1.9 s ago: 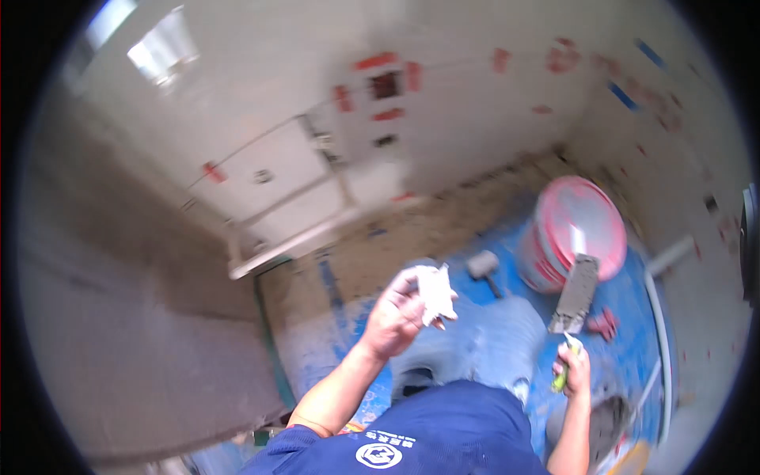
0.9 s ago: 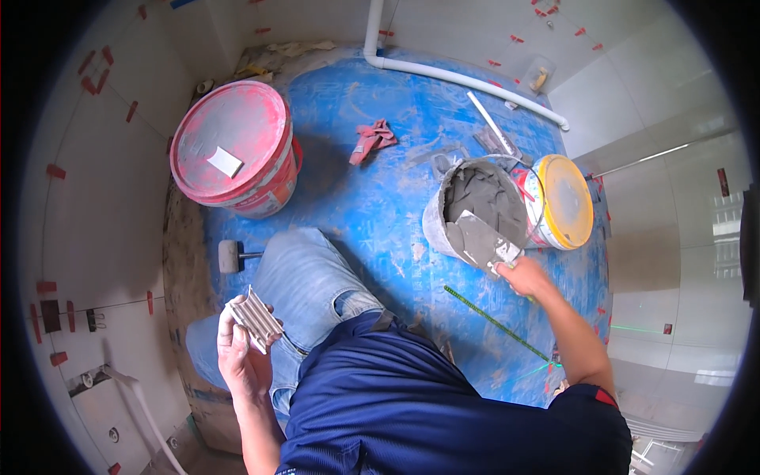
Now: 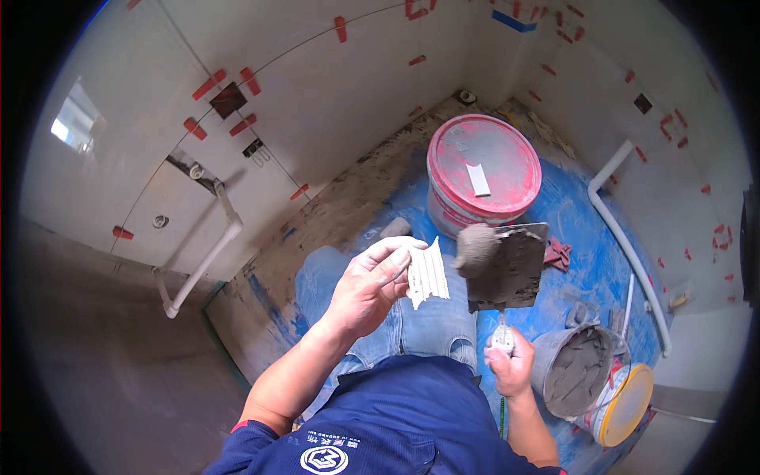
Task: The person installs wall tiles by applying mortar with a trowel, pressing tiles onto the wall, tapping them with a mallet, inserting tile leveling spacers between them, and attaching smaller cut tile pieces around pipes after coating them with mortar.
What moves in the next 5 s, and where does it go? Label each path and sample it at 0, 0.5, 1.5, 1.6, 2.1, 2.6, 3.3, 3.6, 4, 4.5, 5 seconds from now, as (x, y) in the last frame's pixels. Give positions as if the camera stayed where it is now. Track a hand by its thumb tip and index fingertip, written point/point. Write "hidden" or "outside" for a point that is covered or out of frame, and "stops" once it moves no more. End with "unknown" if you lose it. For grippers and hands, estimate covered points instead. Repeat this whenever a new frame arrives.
steel trowel with yellow-green handle: (505, 279) (491, 290) (484, 289) (492, 287) (469, 290) (443, 290) (475, 270) (451, 279) (453, 258) (470, 302) (462, 302)
small cut tile piece notched at both ends: (426, 274) (411, 272) (412, 240) (414, 244) (361, 219) (365, 221) (367, 241) (376, 266) (371, 279) (367, 263) (371, 274)
left hand: (398, 250)/(419, 242) (375, 249)/(402, 243) (377, 234)/(391, 224) (383, 239)/(396, 231) (358, 248)/(348, 235) (372, 251)/(360, 242) (339, 251)/(339, 247) (353, 267)/(351, 260) (342, 278)/(341, 269) (342, 260)/(348, 255) (340, 269)/(348, 260)
right hand: (491, 350)/(494, 347) (459, 337)/(484, 321) (547, 335)/(511, 367) (550, 334)/(520, 358) (544, 337)/(510, 364) (512, 339)/(494, 373) (554, 310)/(547, 351) (530, 306)/(548, 347) (516, 301)/(537, 333) (558, 278)/(554, 349) (541, 285)/(537, 345)

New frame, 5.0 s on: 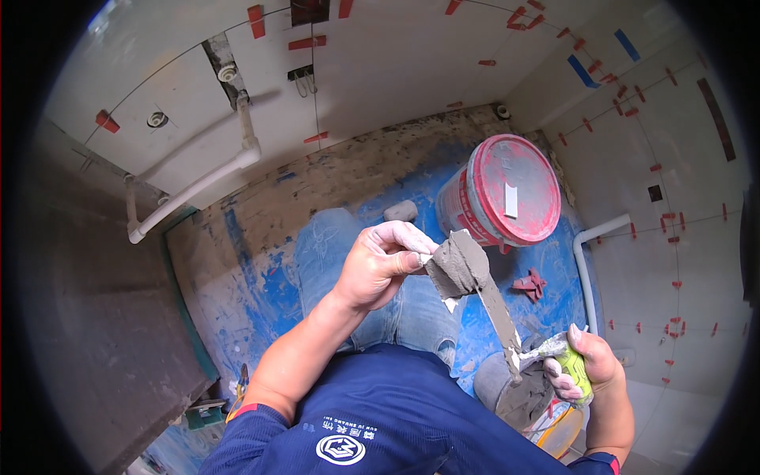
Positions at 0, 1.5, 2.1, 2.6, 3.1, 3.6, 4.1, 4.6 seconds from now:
steel trowel with yellow-green handle: (499, 317) (452, 275) hidden hidden hidden hidden hidden hidden
small cut tile piece notched at both ends: (449, 274) (427, 160) (349, 144) (304, 155) (334, 136) (290, 100) (263, 120) (217, 100)
left hand: (416, 259)/(421, 250) (399, 169)/(394, 167) (311, 156)/(315, 155) (268, 169)/(268, 167) (306, 145)/(302, 143) (266, 135)/(259, 133) (280, 122)/(265, 127) (230, 98)/(222, 106)
right hand: (572, 323)/(556, 370) (478, 349)/(467, 348) (556, 402)/(553, 410) (456, 285)/(473, 243) (343, 165)/(357, 132) (310, 114)/(276, 124) (294, 127)/(266, 132) (292, 137)/(284, 142)

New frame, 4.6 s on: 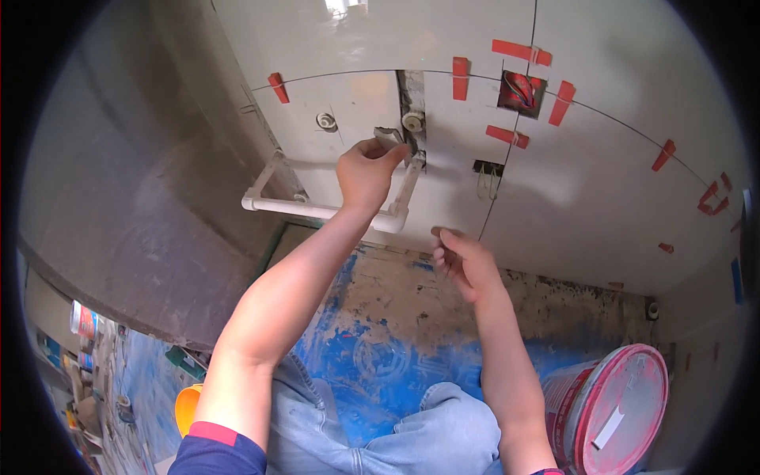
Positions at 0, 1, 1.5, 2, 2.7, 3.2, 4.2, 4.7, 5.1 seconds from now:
small cut tile piece notched at both ends: (391, 142) (413, 139) (421, 143) (423, 143) stops
left hand: (404, 149)/(393, 152) (427, 147)/(403, 147) (416, 144)/(405, 139) (410, 142)/(393, 144) (411, 141)/(393, 145) (411, 142)/(394, 145) (410, 147)/(394, 144) stops
right hand: (445, 231)/(435, 232) (444, 193)/(444, 197) (422, 151)/(437, 159) (419, 149)/(438, 160) (418, 149)/(436, 160) (419, 149)/(436, 160) (430, 154)/(445, 163) stops

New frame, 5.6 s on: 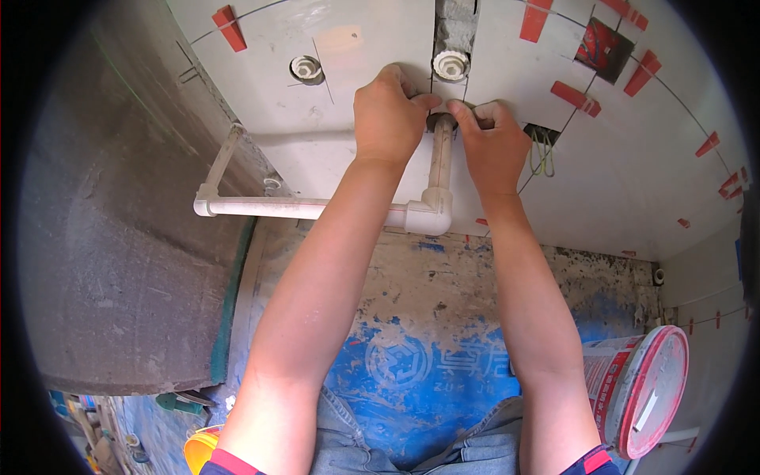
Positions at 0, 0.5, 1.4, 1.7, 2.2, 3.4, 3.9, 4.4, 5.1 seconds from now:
steel trowel with yellow-green handle: hidden hidden hidden hidden hidden outside outside outside (545, 351)
left hand: (436, 99)/(407, 101) (435, 99)/(407, 101) (432, 83)/(408, 99) (427, 77)/(405, 97) (390, 70)/(372, 91) (600, 410)/(608, 405) (587, 436)/(604, 431) outside outside/(596, 470)
right hand: (452, 105)/(475, 122) (450, 105)/(474, 122) (460, 101)/(479, 131) (473, 107)/(478, 139) (472, 136)/(471, 157) outside outside outside (504, 372)/(512, 371)

